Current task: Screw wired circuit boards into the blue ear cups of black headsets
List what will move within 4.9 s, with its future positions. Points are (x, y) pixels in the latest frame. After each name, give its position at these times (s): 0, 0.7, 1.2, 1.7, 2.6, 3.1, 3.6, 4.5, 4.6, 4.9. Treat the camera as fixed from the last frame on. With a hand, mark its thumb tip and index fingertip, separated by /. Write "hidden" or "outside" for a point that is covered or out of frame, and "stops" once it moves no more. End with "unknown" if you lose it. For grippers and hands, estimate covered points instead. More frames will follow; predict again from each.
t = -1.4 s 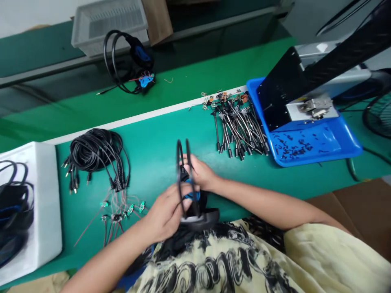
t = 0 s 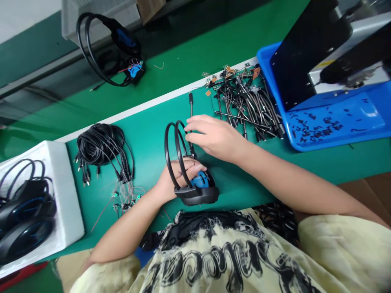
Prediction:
black headset with blue ear cups: (192, 173) (192, 176) (187, 176) (190, 177) (225, 171) (201, 179) (199, 172) (197, 174) stops
microphone boom with wired circuit board: (191, 122) (204, 129) (204, 132) (207, 137) (211, 136) (209, 136) (209, 133) stops
left hand: (201, 169)/(204, 165) (203, 157)/(210, 153) (206, 164)/(212, 161) (195, 169)/(202, 160) (176, 184)/(175, 180) (187, 205)/(190, 200) (195, 207)/(193, 195) (191, 172)/(187, 174) (188, 170)/(184, 173) (183, 174)/(179, 175)
right hand: (195, 136)/(187, 140) (209, 173)/(207, 165) (207, 173)/(207, 170) (210, 179)/(209, 178) (207, 184)/(204, 184) (211, 176)/(205, 176) (209, 173)/(202, 169) (207, 175)/(201, 174) stops

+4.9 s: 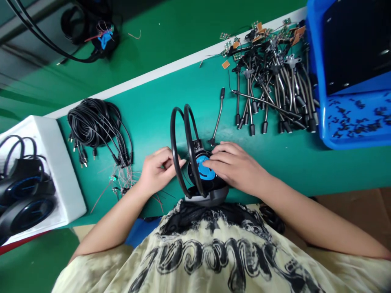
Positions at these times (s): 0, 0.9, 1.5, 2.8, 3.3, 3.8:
left hand: (186, 164)/(181, 165) (214, 171)/(213, 166) (211, 172)/(211, 165) (208, 168)/(210, 167) (213, 171)/(217, 165) (213, 174)/(218, 168)
right hand: (213, 166)/(205, 164) (221, 172)/(214, 170) (214, 174)/(213, 162) (217, 168)/(213, 160) (216, 168)/(213, 161) (217, 170)/(214, 163)

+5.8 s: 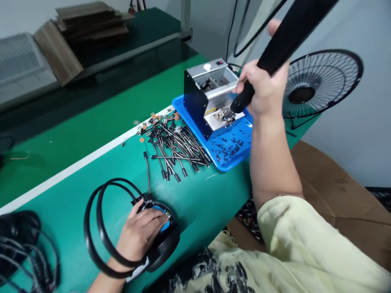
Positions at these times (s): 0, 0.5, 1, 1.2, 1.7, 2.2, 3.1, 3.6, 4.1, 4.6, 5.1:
black headset with blue ear cups: (139, 230) (147, 219) (155, 218) (154, 220) (154, 216) (153, 218) (151, 227) (153, 226) (151, 229) (146, 235) (139, 238)
microphone boom with wired circuit board: (148, 173) (148, 173) (148, 173) (148, 173) (148, 173) (148, 173) (177, 193) (199, 209) (187, 237) (187, 238) (178, 231)
black electric screwdriver: (281, 47) (254, 117) (205, 163) (203, 161) (192, 174) (197, 156) (215, 117) (215, 117) (215, 117) hidden hidden
left hand: (161, 219)/(168, 220) (166, 223)/(171, 222) (165, 224)/(169, 222) (164, 224)/(169, 222) (165, 222)/(168, 220) (166, 223)/(170, 218) (160, 243)/(163, 219) (168, 238)/(171, 218) (171, 258)/(168, 224) (165, 257)/(174, 235) (161, 252)/(172, 238)
right hand: (252, 65)/(261, 26) (220, 140)/(225, 104) (148, 226)/(159, 221) (150, 227)/(158, 223) (150, 233)/(157, 217) (148, 233)/(148, 196) (167, 196)/(170, 195) (192, 220)/(182, 218) (193, 242)/(177, 232) (190, 241)/(177, 230) (184, 241)/(175, 229)

